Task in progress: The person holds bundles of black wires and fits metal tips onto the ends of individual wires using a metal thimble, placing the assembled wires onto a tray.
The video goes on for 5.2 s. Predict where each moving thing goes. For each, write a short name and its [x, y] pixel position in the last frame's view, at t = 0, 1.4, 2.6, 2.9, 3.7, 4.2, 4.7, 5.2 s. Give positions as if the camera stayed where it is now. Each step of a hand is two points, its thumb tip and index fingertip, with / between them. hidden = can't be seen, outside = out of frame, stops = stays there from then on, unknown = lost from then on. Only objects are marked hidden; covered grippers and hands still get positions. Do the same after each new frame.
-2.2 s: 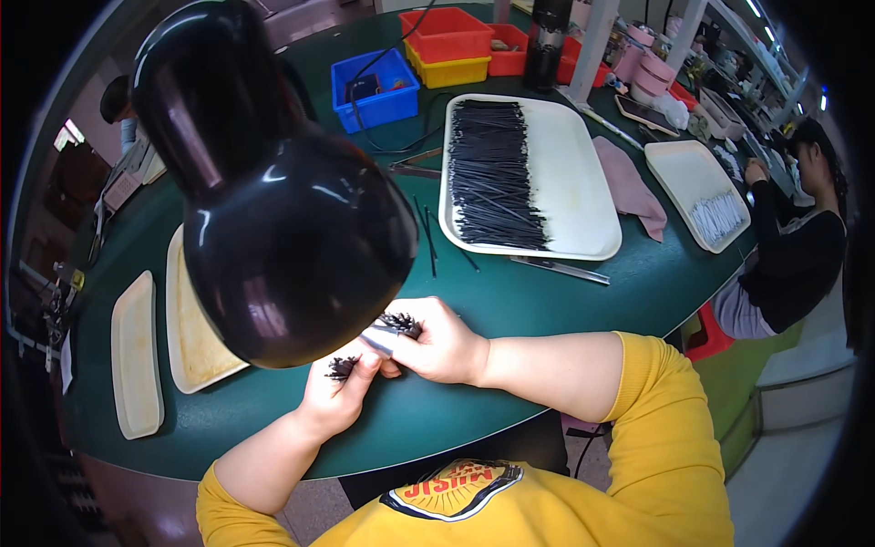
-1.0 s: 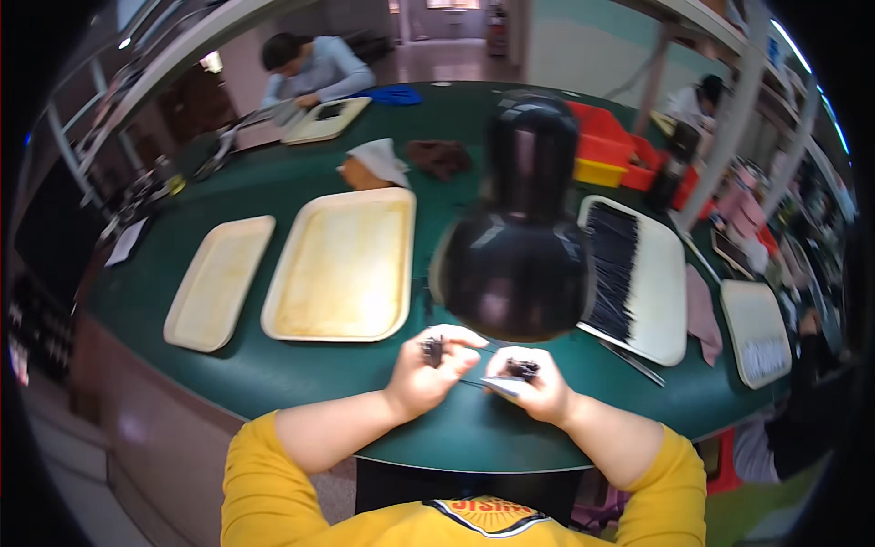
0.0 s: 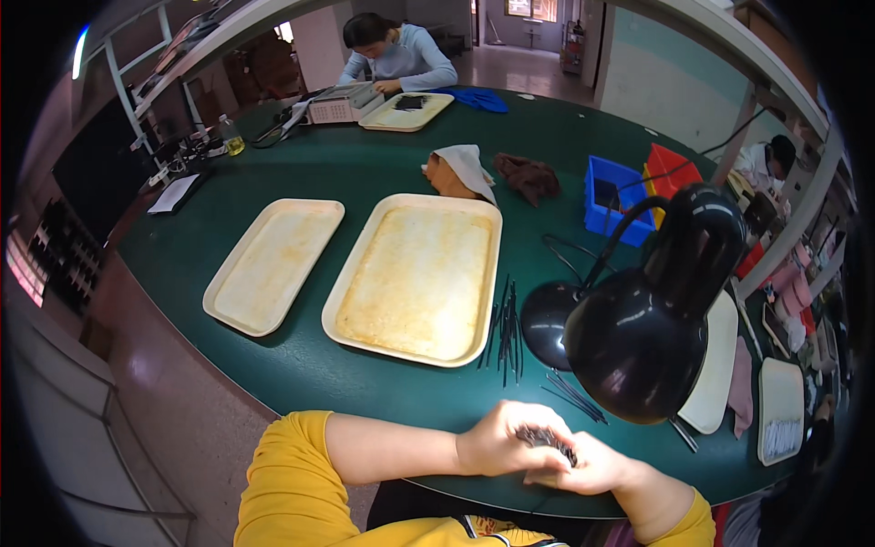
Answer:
bundle of black wires: [536, 439] [525, 422] [530, 425] [533, 421] [520, 399] [520, 406] [531, 412] [544, 402]
bundle of black wires: [565, 454] [660, 364] stops
left hand: [559, 460]/[567, 446] [554, 436]/[543, 445] [561, 436]/[550, 448] [562, 433]/[551, 445] [544, 413]/[542, 429] [540, 422]/[529, 437] [550, 431]/[539, 443] [559, 411]/[549, 420]
right hand: [543, 480]/[531, 476] [691, 360]/[691, 353] [712, 374]/[695, 382] [704, 368]/[688, 375] [593, 386]/[577, 356] [582, 400]/[568, 366] [584, 404]/[572, 380] [602, 401]/[595, 377]

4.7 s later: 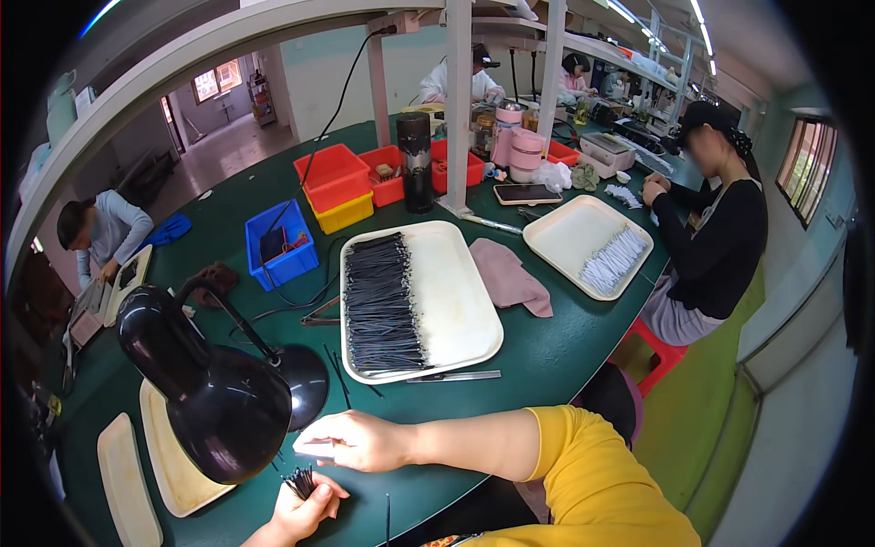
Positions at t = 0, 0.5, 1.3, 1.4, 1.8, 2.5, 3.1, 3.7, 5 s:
bundle of black wires: [302, 484] [305, 470] [277, 460] [273, 452] [280, 451] [283, 470] [295, 478] [292, 480] [269, 469]
single black wire: [388, 518] [388, 518] [388, 518] [388, 518] [362, 523] [308, 476] hidden hidden hidden
left hand: [328, 487]/[341, 496] [318, 468]/[325, 478] [294, 456]/[307, 470] [288, 450]/[302, 463] [292, 450]/[310, 465] [306, 463]/[318, 477] [320, 474]/[335, 484] [316, 477]/[330, 488] [280, 455]/[302, 463]
right hand: [317, 455]/[296, 444] [329, 443]/[305, 430] [363, 467]/[354, 454] [388, 485]/[366, 478] [388, 484]/[374, 480] [328, 447]/[317, 435] [325, 462]/[320, 453] [329, 422]/[320, 420] [337, 423]/[328, 419]

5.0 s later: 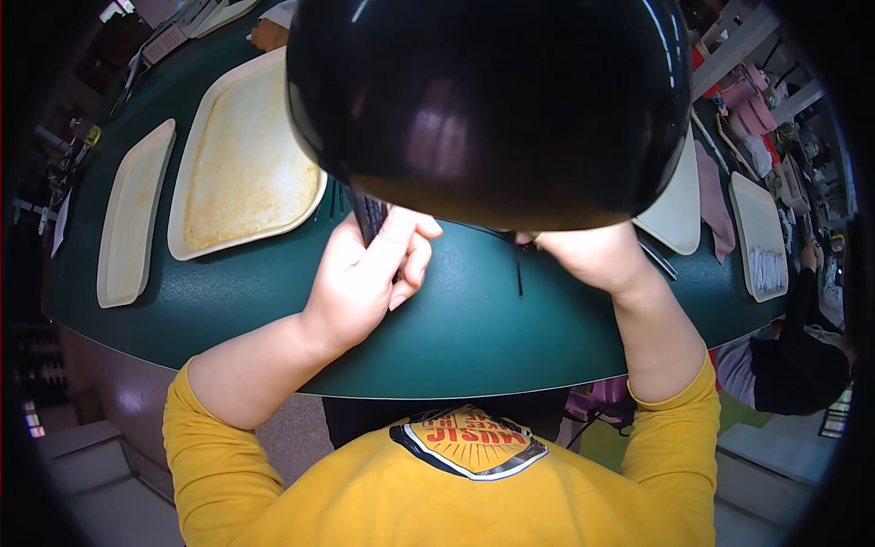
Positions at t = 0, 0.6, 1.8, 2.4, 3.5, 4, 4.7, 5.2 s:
bundle of black wires: [372, 223] [417, 253] [405, 272] [398, 273] [387, 246] [429, 238] [434, 300] [406, 236]
left hand: [406, 209]/[431, 236] [460, 257]/[466, 265] [451, 256]/[475, 280] [449, 265]/[458, 281] [435, 250]/[420, 283] [463, 252]/[471, 291] [478, 301]/[483, 315] [466, 254]/[459, 272]
right hand: [528, 207]/[514, 195] [508, 249]/[492, 192] [546, 214]/[496, 195] [560, 190]/[515, 182] [498, 228]/[470, 176] [482, 253]/[469, 246] [576, 197]/[557, 201] [478, 235]/[487, 234]

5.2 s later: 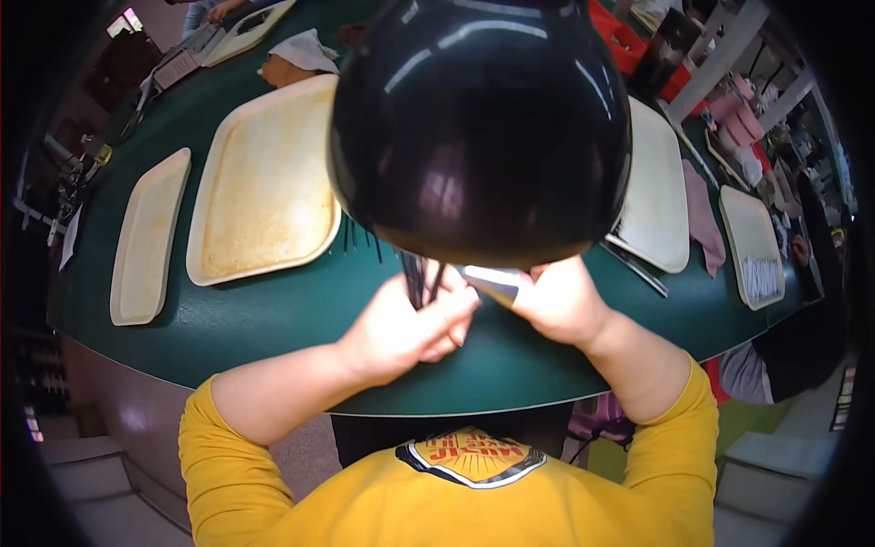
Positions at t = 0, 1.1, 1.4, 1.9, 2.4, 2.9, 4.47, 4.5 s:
bundle of black wires: [420, 280] [416, 298] [412, 292] [412, 289] [431, 292] stops
left hand: [473, 295]/[467, 311] [465, 296]/[463, 311] [462, 289]/[462, 297] [461, 292]/[457, 295] [471, 298]/[484, 310] [472, 298]/[469, 305] [461, 290]/[473, 313] [459, 290]/[474, 315]
right hand: [482, 278]/[490, 276] [538, 250]/[506, 245] [527, 275]/[512, 236] [520, 267]/[499, 232] [496, 290]/[475, 290] [491, 282]/[486, 275] [515, 277]/[485, 264] [508, 289]/[483, 274]

